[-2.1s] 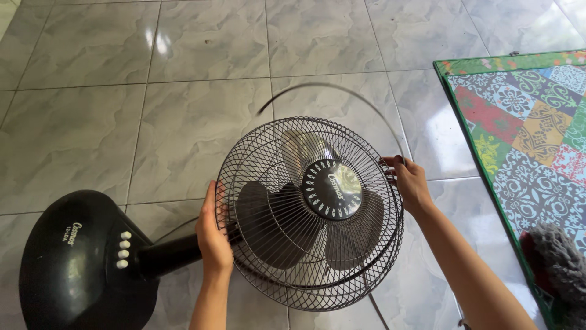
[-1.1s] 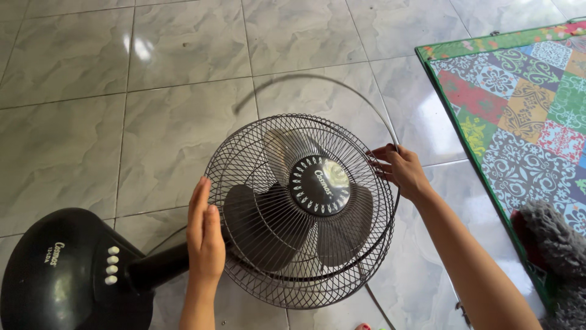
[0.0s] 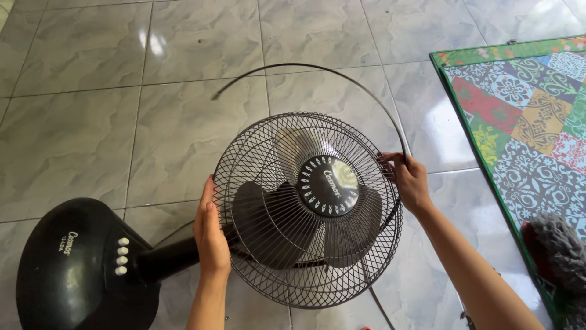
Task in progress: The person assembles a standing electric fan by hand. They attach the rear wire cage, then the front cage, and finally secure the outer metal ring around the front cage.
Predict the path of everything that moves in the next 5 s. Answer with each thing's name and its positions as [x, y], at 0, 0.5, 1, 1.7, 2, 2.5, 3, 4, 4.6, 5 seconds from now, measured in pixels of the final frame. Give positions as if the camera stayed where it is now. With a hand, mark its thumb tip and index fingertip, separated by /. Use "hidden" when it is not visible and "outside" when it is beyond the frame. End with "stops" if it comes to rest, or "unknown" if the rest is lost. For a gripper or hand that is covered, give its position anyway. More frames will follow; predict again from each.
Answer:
thin black outer cage ring: [404, 147] [401, 145] [401, 148] [411, 146] [457, 137] [478, 113] [409, 141] [398, 151] [427, 199] [441, 202]
front wire cage with logo cap: [312, 204] [311, 206] [314, 207] [315, 207] [319, 208] [319, 208] [375, 196] [383, 201] [412, 257] [406, 277]
left hand: [208, 202]/[210, 179] [206, 201]/[208, 180] [220, 202]/[211, 177] [207, 202]/[205, 177] [206, 122]/[195, 87] [312, 71]/[320, 69] [253, 88]/[255, 90] [268, 107]/[265, 112] [287, 148]/[285, 147] [307, 161]/[305, 171]
right hand: [397, 156]/[384, 159] [395, 152]/[384, 157] [396, 152]/[385, 160] [408, 151]/[393, 155] [453, 150]/[434, 149] [480, 120]/[457, 129] [411, 169]/[398, 170] [388, 231]/[386, 170] [376, 257]/[373, 184] [372, 251]/[369, 180]

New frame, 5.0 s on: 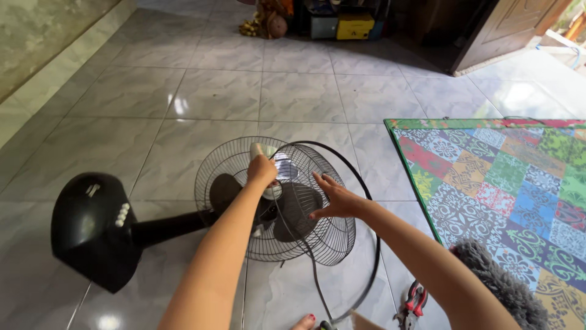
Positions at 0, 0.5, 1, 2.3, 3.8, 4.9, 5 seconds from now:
thin black outer cage ring: [368, 194] [372, 124] [375, 81] [311, 162] [335, 156] [323, 162] [322, 163]
front wire cage with logo cap: [318, 204] [322, 199] [321, 185] [267, 186] [270, 194] stops
left hand: [275, 160]/[273, 168] [279, 148]/[278, 153] [263, 140]/[266, 148] [202, 162]/[198, 166] [206, 139]/[208, 150] [197, 154]/[205, 162] [198, 153]/[205, 161]
right hand: [313, 219]/[315, 172] [328, 193]/[335, 174] [373, 212]/[356, 217] [334, 215]/[334, 217] [333, 236]/[338, 231] [319, 255]/[313, 249] [318, 258]/[313, 250]

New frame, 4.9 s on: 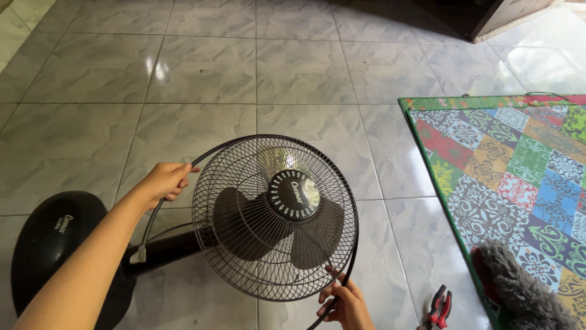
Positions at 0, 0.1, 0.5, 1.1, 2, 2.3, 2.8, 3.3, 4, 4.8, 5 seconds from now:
thin black outer cage ring: [341, 172] [340, 174] [343, 179] [334, 166] [330, 166] [328, 164] [331, 165] stops
black electric fan body with blades and rear cage: [185, 245] [185, 245] [185, 245] [185, 245] [179, 249] [179, 250] [182, 249] [136, 259] [128, 265] [122, 267] [123, 268]
left hand: [188, 166]/[199, 173] [189, 164]/[199, 171] [194, 168]/[200, 174] [203, 168]/[212, 174] [195, 175]/[208, 170] [191, 178]/[204, 170] [193, 176]/[205, 170] [195, 182]/[202, 179] [193, 192]/[201, 183] stops
right hand: [337, 282]/[328, 271] [336, 286]/[328, 273] [331, 284]/[324, 274] [320, 292]/[315, 276] [306, 297]/[311, 285] [311, 290]/[310, 281] [312, 289]/[307, 285] [304, 296]/[306, 286] [305, 295]/[306, 286] [300, 296]/[301, 288] [299, 297]/[302, 287]

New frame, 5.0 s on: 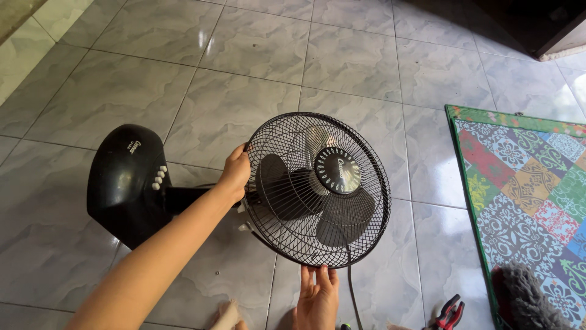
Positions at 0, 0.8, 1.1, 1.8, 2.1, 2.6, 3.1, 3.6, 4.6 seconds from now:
front wire cage with logo cap: [322, 186] [324, 185] [322, 186] [322, 184] [320, 183] [320, 183] [319, 184] [318, 183] [318, 174]
left hand: [245, 154]/[253, 143] [246, 160]/[250, 136] [243, 163]/[248, 139] [269, 158]/[249, 137] [265, 157]/[245, 137] [257, 157]/[243, 142] [242, 172]/[247, 180] [243, 187]/[247, 187] [249, 196]/[251, 199]
right hand: [324, 266]/[326, 260] [313, 262]/[324, 256] [311, 264]/[322, 256] [311, 264]/[324, 261] [308, 263]/[313, 262] [305, 261]/[306, 259] [306, 262]/[308, 262] [304, 261]/[309, 264] [314, 251]/[317, 249]

